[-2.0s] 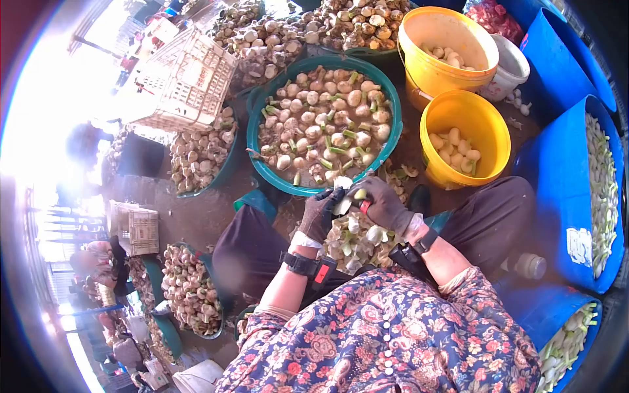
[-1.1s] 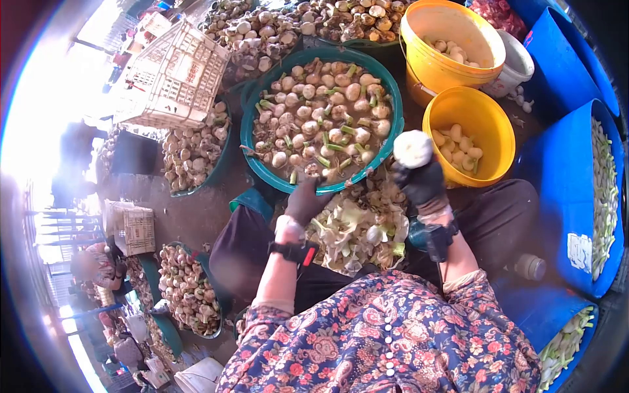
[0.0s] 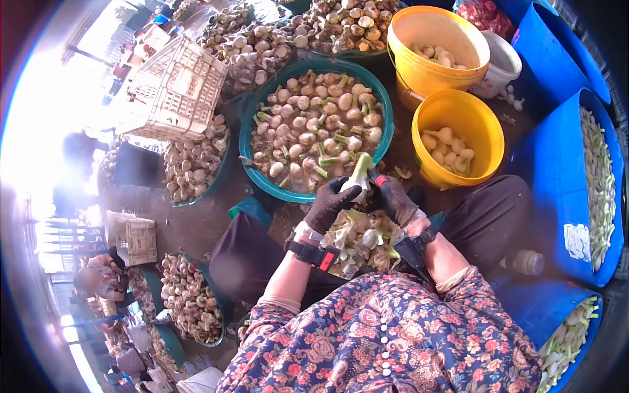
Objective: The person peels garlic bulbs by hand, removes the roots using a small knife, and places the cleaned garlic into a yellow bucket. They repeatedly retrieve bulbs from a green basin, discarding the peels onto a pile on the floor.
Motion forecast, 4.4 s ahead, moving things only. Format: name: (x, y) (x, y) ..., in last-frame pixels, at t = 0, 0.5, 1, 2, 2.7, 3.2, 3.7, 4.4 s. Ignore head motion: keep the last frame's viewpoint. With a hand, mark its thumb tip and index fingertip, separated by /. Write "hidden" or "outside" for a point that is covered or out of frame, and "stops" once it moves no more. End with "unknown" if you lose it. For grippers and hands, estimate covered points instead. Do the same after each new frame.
small knife: (371, 175) (353, 185) (356, 196) (382, 167) (369, 173) (360, 177) (371, 176) (363, 202)
garlic bulb: (355, 188) (357, 198) (343, 189) (370, 184) (440, 103) hidden hidden hidden
left hand: (359, 191)/(356, 179) (354, 201)/(352, 191) (345, 201)/(342, 188) (341, 249)/(335, 247) (330, 176)/(318, 174) (363, 193)/(358, 177) (360, 193)/(360, 181) (342, 190)/(349, 189)
right hand: (373, 169)/(366, 187) (360, 188)/(357, 189) (361, 194)/(354, 185) (382, 163)/(380, 180) (381, 159)/(370, 164) (363, 179)/(368, 184) (368, 180)/(358, 192) (361, 200)/(349, 179)

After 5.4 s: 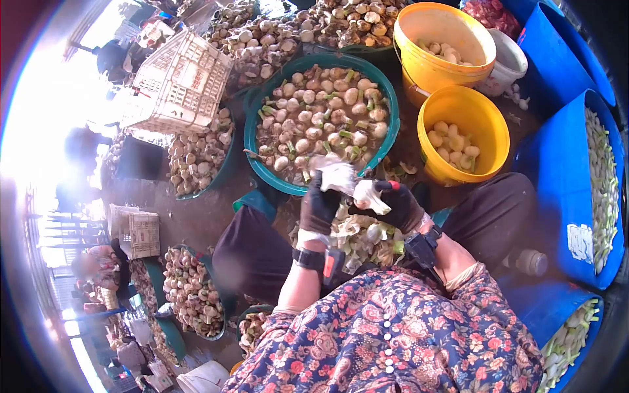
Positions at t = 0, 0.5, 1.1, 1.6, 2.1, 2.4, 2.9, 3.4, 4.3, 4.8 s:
small knife: hidden hidden hidden hidden hidden (367, 177) (365, 180) (383, 166) (357, 200) (363, 185)
garlic bulb: (366, 194) (370, 185) (368, 185) (438, 33) hidden hidden hidden hidden hidden hidden
garlic bulb: hidden hidden hidden hidden (362, 196) (362, 195) (364, 197) (366, 184) (349, 189) (387, 178)
left hand: (316, 173)/(326, 167) (365, 193)/(360, 187) (342, 213)/(337, 210) (334, 177)/(326, 164) (371, 183)/(373, 181) (373, 194)/(372, 185) (376, 210)/(362, 184) (371, 194)/(362, 173) (341, 194)/(342, 183) (327, 225)/(334, 216)
right hand: (376, 187)/(362, 185) (371, 184)/(364, 181) (374, 184)/(363, 180) (422, 118)/(398, 124) (368, 170)/(376, 168) (372, 175)/(369, 186) (366, 183)/(373, 190) (384, 164)/(367, 184) (361, 197)/(355, 184) (400, 166)/(388, 168)

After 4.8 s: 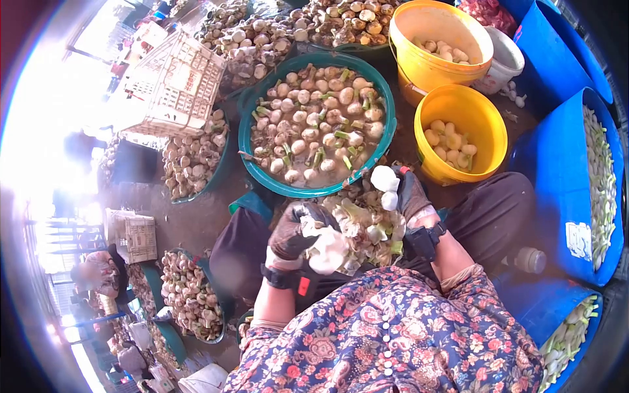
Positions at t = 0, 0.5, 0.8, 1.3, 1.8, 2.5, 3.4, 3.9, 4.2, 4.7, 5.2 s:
small knife: (360, 187) (365, 172) (368, 165) (368, 169) (356, 183) (381, 172) (371, 166) (367, 180) (378, 171) (363, 180) (367, 176)
garlic bulb: (384, 179) (490, 106) hidden hidden hidden hidden hidden hidden hidden hidden hidden
garlic bulb: hidden hidden (335, 167) (350, 186) (366, 200) (369, 179) hidden hidden hidden hidden hidden
garlic bulb: hidden hidden hidden hidden hidden hidden (318, 172) (352, 188) (370, 190) (367, 197) (356, 192)
left hand: (325, 231)/(332, 221) (334, 162)/(324, 168) (345, 164)/(340, 158) (363, 189)/(359, 175) (357, 197)/(354, 187) (342, 206)/(349, 205) (330, 176)/(317, 174) (368, 201)/(358, 176) (378, 205)/(358, 169) (346, 188)/(349, 186) (330, 188)/(333, 181)
right hand: (397, 166)/(385, 169) (461, 122)/(427, 113) (373, 157)/(368, 166) (371, 171)/(365, 180) (364, 183)/(358, 189) (383, 166)/(377, 175) (377, 158)/(368, 172) (364, 175)/(366, 185) (368, 184)/(364, 178) (368, 183)/(357, 179) (367, 176)/(364, 177)

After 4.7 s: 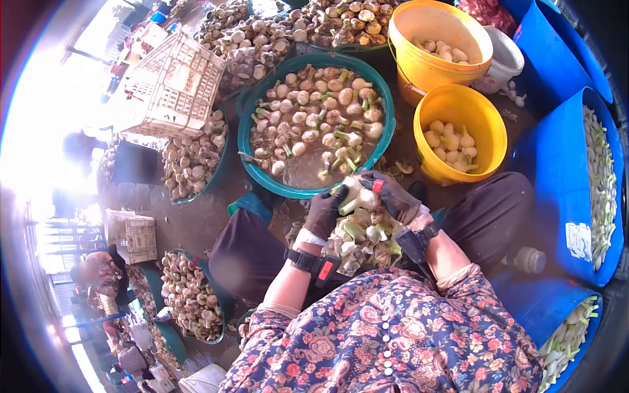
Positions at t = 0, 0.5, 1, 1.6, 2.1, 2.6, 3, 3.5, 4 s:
small knife: (362, 181) (366, 177) (372, 172) (378, 167) (372, 167) (365, 167) (371, 174) (363, 176) (362, 194)
garlic bulb: (366, 197) (355, 193) (381, 173) (364, 175) (388, 157) hidden hidden hidden hidden
garlic bulb: hidden hidden hidden hidden hidden (340, 171) (352, 184) (369, 194) (354, 187)
left hand: (344, 188)/(348, 187) (329, 189)/(332, 182) (329, 222)/(326, 218) (357, 187)/(348, 203) (342, 208)/(336, 205) (350, 175)/(343, 169) (366, 190)/(358, 174) (364, 200)/(357, 178) (343, 202)/(340, 183)
right hand: (367, 184)/(356, 180) (366, 177)/(363, 178) (393, 159)/(382, 168) (379, 164)/(373, 175) (408, 147)/(387, 150) (369, 164)/(369, 177) (370, 170)/(368, 181) (363, 193)/(364, 189) (359, 193)/(349, 173)

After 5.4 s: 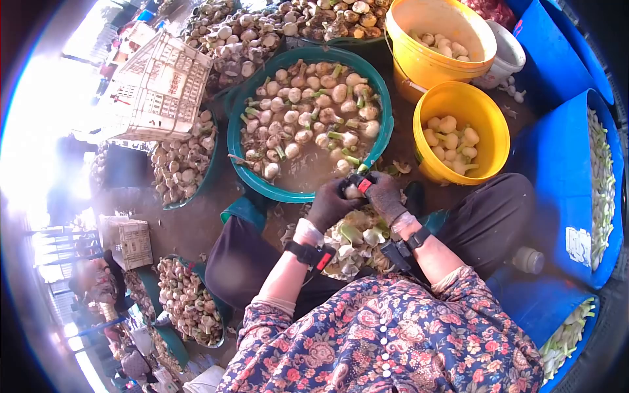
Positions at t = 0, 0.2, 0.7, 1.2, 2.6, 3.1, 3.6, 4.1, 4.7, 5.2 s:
small knife: (354, 180) (359, 181) (358, 184) (355, 216) (365, 169) (367, 183) (356, 187) (359, 213) hidden hidden
garlic bulb: (353, 192) (354, 194) (364, 203) (352, 207) hidden hidden hidden hidden hidden hidden
garlic bulb: hidden hidden hidden hidden (345, 178) (352, 192) (363, 204) (350, 197) (371, 187) (366, 197)
left hand: (363, 200)/(359, 184) (366, 204)/(356, 185) (360, 208)/(348, 181) (342, 210)/(345, 204) (353, 173)/(351, 171) (364, 200)/(354, 181) (359, 212)/(354, 192) (335, 202)/(339, 191) (358, 252)/(355, 243) (364, 215)/(361, 205)
right hand: (355, 177)/(361, 182) (359, 183)/(363, 184) (357, 200)/(356, 193) (354, 219)/(348, 200) (366, 166)/(369, 179) (367, 179)/(362, 188) (360, 203)/(362, 199) (358, 213)/(349, 186) (382, 176)/(372, 177) (378, 183)/(370, 192)

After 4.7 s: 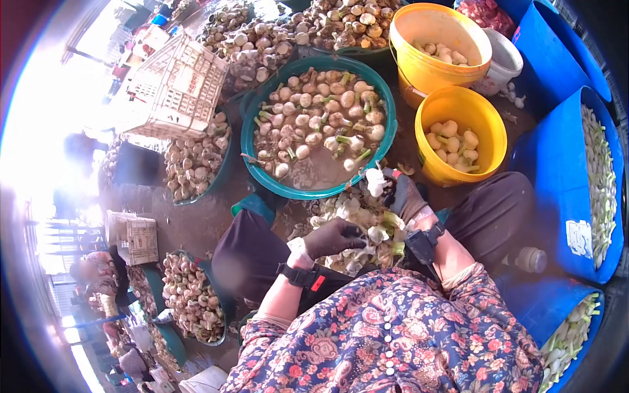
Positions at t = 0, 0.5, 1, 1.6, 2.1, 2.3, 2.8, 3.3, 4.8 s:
small knife: hidden hidden hidden (367, 165) (377, 173) (365, 177) (364, 200) (359, 191) (369, 181)
garlic bulb: (375, 182) (371, 190) (383, 142) hidden hidden hidden hidden hidden hidden
garlic bulb: (350, 165) (350, 165) (349, 164) (360, 178) (370, 181) (369, 190) (362, 179) (357, 203) (371, 194)
left hand: (362, 241)/(360, 234) (368, 205)/(365, 197) (354, 173)/(340, 161) (372, 184)/(361, 168) (374, 195)/(354, 165) (362, 198)/(353, 172) (352, 195)/(353, 188) (348, 192)/(348, 189) (365, 198)/(363, 189)
right hand: (386, 172)/(376, 173) (382, 178)/(374, 186) (408, 138)/(392, 147) (367, 163)/(372, 173) (379, 169)/(367, 180) (369, 191)/(365, 187) (364, 197)/(360, 172) (361, 190)/(361, 188) (373, 178)/(370, 179)

